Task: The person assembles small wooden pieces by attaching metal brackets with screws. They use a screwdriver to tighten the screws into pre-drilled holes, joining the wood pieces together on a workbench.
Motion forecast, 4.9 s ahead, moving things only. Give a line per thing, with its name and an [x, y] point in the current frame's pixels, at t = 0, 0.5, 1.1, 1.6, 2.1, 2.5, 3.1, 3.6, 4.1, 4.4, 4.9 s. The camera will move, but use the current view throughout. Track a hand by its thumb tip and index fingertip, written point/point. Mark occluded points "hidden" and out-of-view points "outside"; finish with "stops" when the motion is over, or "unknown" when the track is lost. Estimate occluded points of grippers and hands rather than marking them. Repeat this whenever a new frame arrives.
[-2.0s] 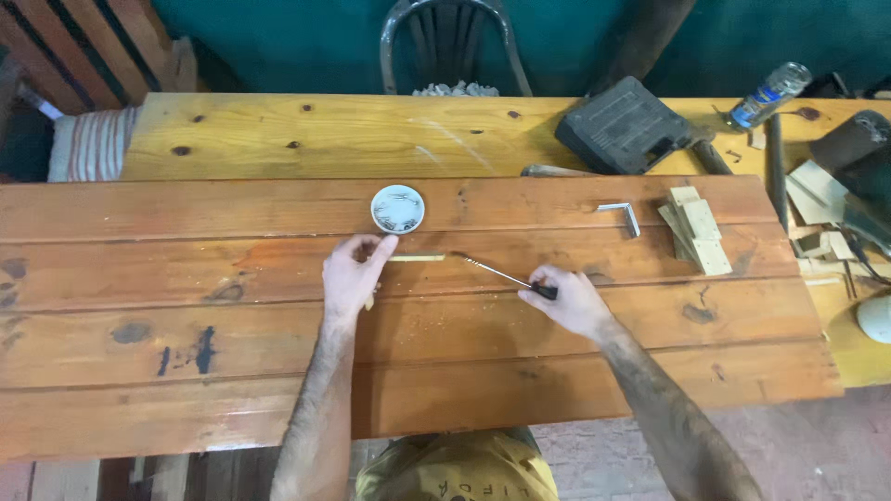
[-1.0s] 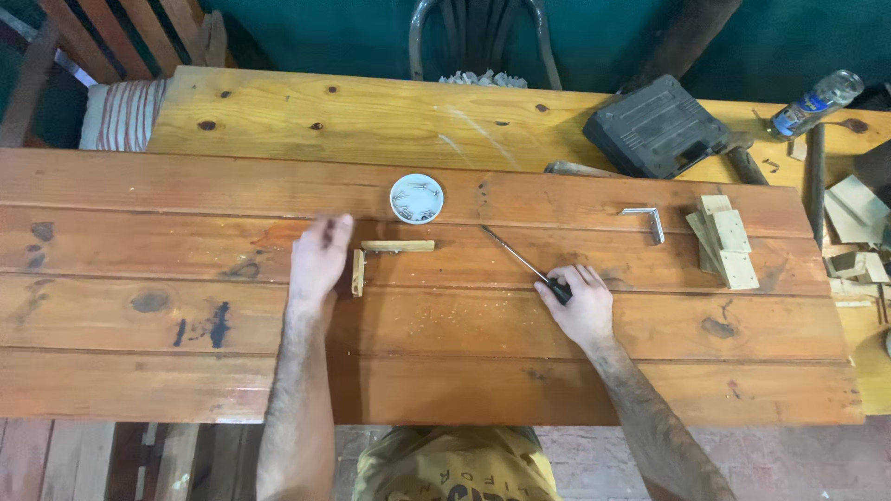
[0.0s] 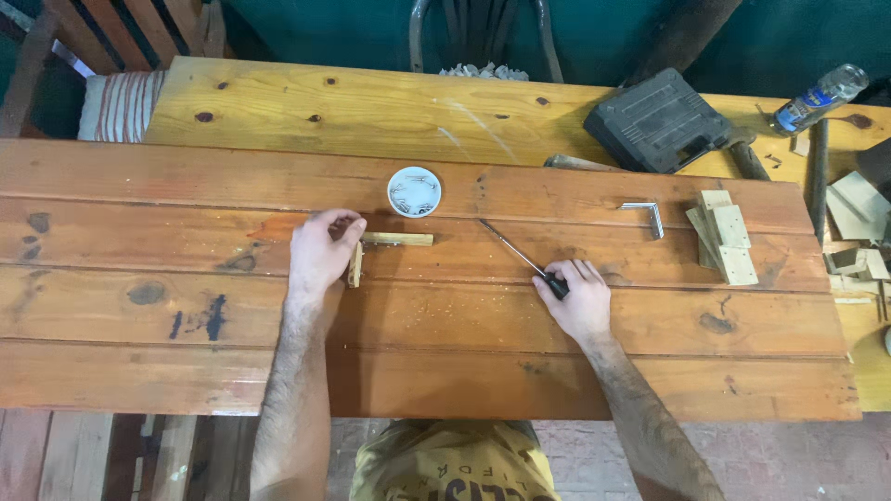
L-shaped wooden assembly with bracket: [376, 245] [385, 221] stops
screwdriver with black and green handle: [535, 269] [530, 259] [440, 262] [429, 258] [613, 199] stops
short wooden block with drilled holes: [731, 227] [731, 227] [731, 227] [731, 227] [484, 177] [469, 176] [466, 192] [460, 218] [456, 234] [480, 248] [491, 236]
left hand: [361, 223]/[360, 218] [457, 245]/[461, 239] [450, 271]/[444, 269] [435, 276]/[435, 267] [454, 228]/[454, 220] [453, 210]/[448, 203] [455, 218]/[447, 180] [447, 243]/[442, 220] [455, 257]/[458, 232] [478, 265]/[476, 241] [491, 254]/[491, 234]
right hand: [539, 280]/[549, 274] [526, 276]/[535, 269] [451, 302]/[455, 289] [440, 309]/[441, 288] [484, 215]/[508, 189] [461, 214]/[485, 191] [464, 237]/[479, 194] [466, 257]/[471, 215] [476, 232]/[467, 222] [462, 198]/[459, 192] [449, 179]/[451, 175]

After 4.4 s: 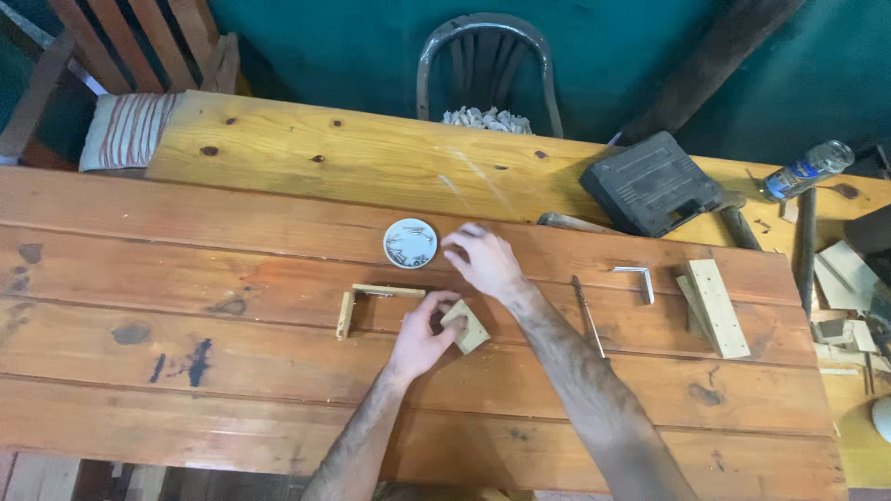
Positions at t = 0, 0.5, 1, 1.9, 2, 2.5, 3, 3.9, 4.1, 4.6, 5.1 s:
short wooden block with drilled holes: [466, 327] [479, 317] [472, 304] [480, 306] [479, 307] [478, 309] [477, 307] [495, 315] [506, 321] [468, 335] [430, 349]
metal L-bracket: [645, 271] [645, 271] [645, 271] [645, 271] [645, 271] [645, 271] [645, 271] [645, 271] [645, 271] [645, 271] [590, 238]
small metal screw: hidden hidden [437, 219] hidden hidden hidden hidden [556, 313] stops
left hand: [463, 323]/[461, 298] [476, 313]/[477, 291] [466, 299]/[465, 277] [471, 305]/[464, 280] [470, 305]/[462, 281] [469, 308]/[461, 285] [470, 306]/[461, 285] [490, 334]/[485, 294] [502, 341]/[496, 302] [532, 304]/[529, 293] [518, 249]/[516, 234]
right hand: [448, 255]/[446, 248] [435, 232]/[438, 229] [446, 225]/[448, 221] [504, 291]/[504, 289] [497, 288]/[499, 279] [429, 224]/[425, 223] [414, 217]/[414, 218] [525, 269]/[522, 268] [569, 272]/[569, 267] [605, 269]/[618, 266] [551, 270]/[557, 267]

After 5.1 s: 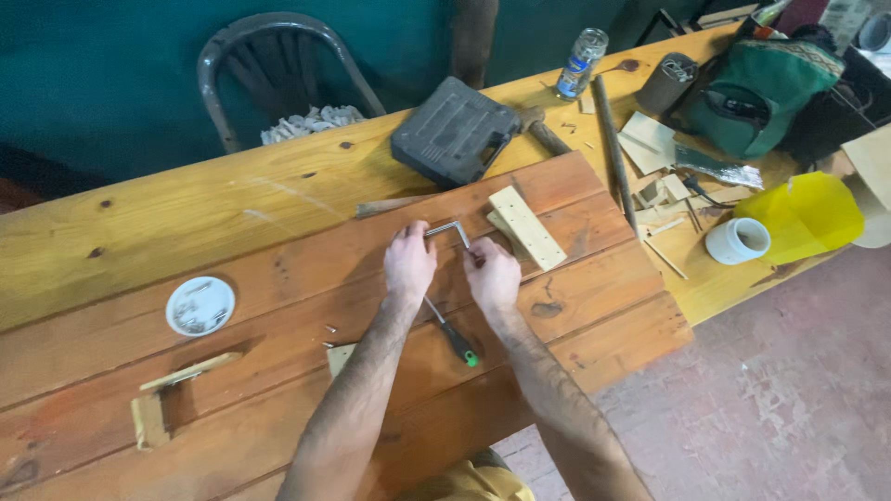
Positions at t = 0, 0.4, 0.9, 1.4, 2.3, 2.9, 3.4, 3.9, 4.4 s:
short wooden block with drilled holes: [343, 360] [343, 360] [343, 360] [447, 330] stops
metal L-bracket: [455, 225] [446, 246] [442, 298] [468, 311] [461, 311] stops
left hand: [430, 242]/[426, 228] [418, 251]/[420, 240] [434, 284]/[435, 275] [442, 323]/[445, 301] [441, 330]/[441, 306] [433, 324]/[440, 314] [433, 321]/[440, 310] [411, 318]/[424, 309] [421, 313]/[429, 309]
right hand: [466, 256]/[471, 253] [453, 279]/[459, 267] [442, 308]/[440, 292] [471, 308]/[469, 301] [471, 320]/[468, 308] [466, 319]/[465, 310] [464, 319]/[464, 306] [487, 311]/[488, 294] [494, 303]/[494, 292]

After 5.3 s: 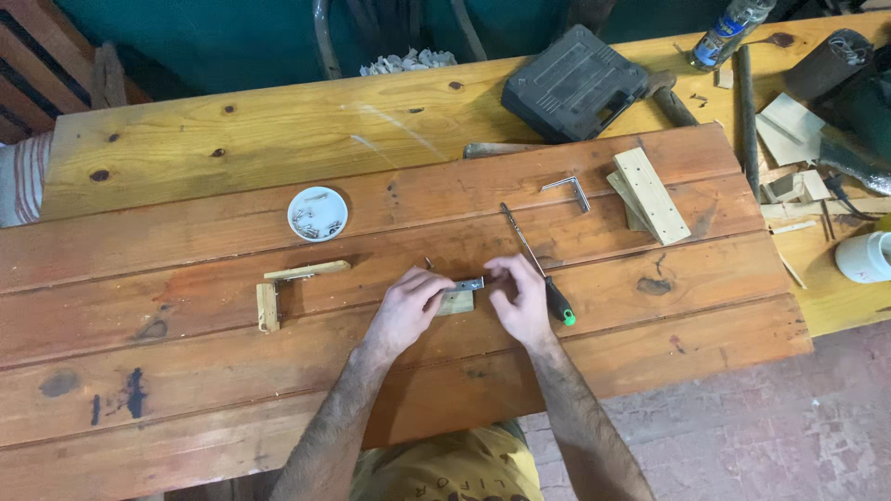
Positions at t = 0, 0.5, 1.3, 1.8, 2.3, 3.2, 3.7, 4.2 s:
left hand: [442, 293]/[454, 287] [447, 290]/[447, 288] [445, 291]/[449, 288] [445, 294]/[446, 284] [447, 290]/[443, 287] [418, 272]/[433, 264] [445, 271]/[449, 268] [452, 283]/[458, 276]
right hand: [496, 284]/[487, 267] [472, 294]/[473, 275] [468, 288]/[473, 282] [466, 287]/[476, 286] [466, 287]/[469, 280] [470, 287]/[469, 274] [462, 296]/[464, 277] [464, 286]/[465, 278]

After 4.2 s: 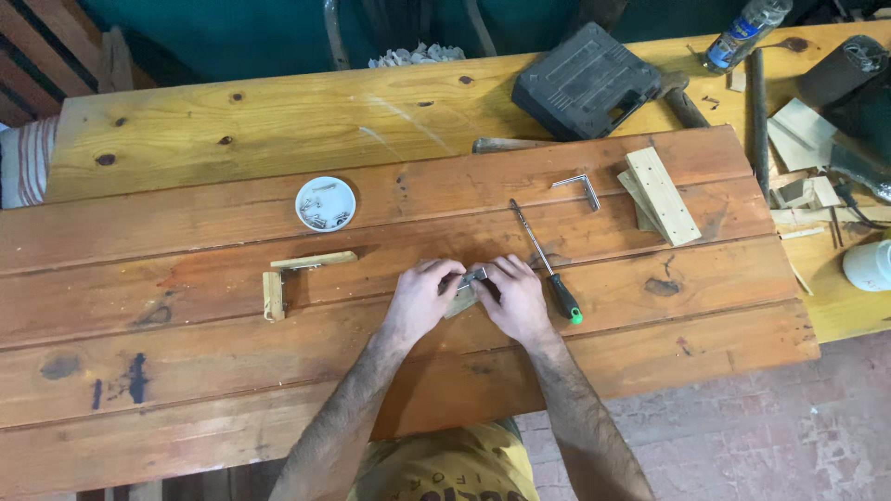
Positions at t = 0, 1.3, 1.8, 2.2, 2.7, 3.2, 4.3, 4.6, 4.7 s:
left hand: [460, 279]/[466, 272] [469, 285]/[470, 267] [464, 282]/[469, 279] [467, 280]/[467, 278] [468, 283]/[463, 280] [469, 284]/[468, 272] [466, 299]/[454, 256] [471, 301]/[461, 268] [467, 298]/[462, 273]

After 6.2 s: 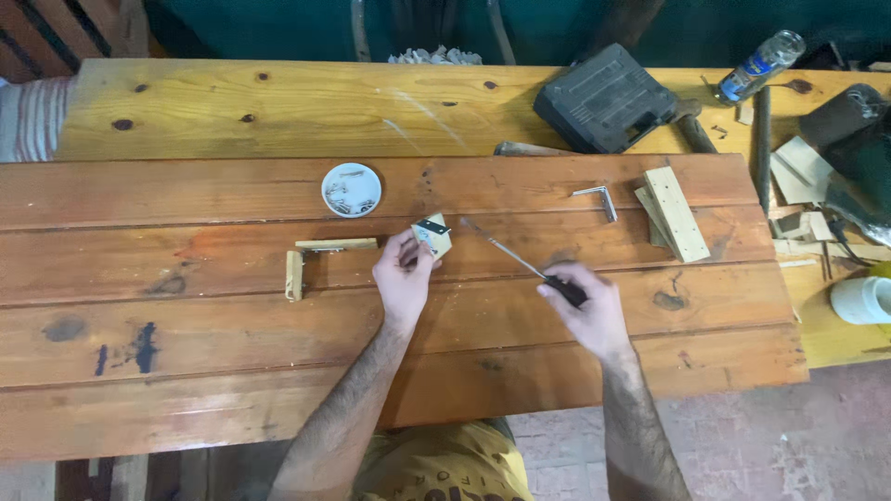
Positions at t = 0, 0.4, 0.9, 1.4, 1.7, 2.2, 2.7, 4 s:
screwdriver with black and green handle: [539, 273] [524, 277] [524, 272] [531, 270] [528, 276] [528, 275] [527, 279] [521, 299]
metal L-bracket: [432, 227] [435, 222] [438, 224] [446, 230] [449, 231] [450, 234] stops
left hand: [427, 244]/[420, 230] [431, 244]/[423, 230] [430, 244]/[425, 231] [434, 247]/[430, 235] [436, 251]/[432, 239] stops
right hand: [543, 291]/[545, 274] [528, 288]/[526, 279] [524, 279]/[522, 272] [532, 279]/[543, 269] [530, 285]/[549, 279] [525, 284]/[550, 279] [534, 278]/[547, 304] [525, 295]/[526, 316]

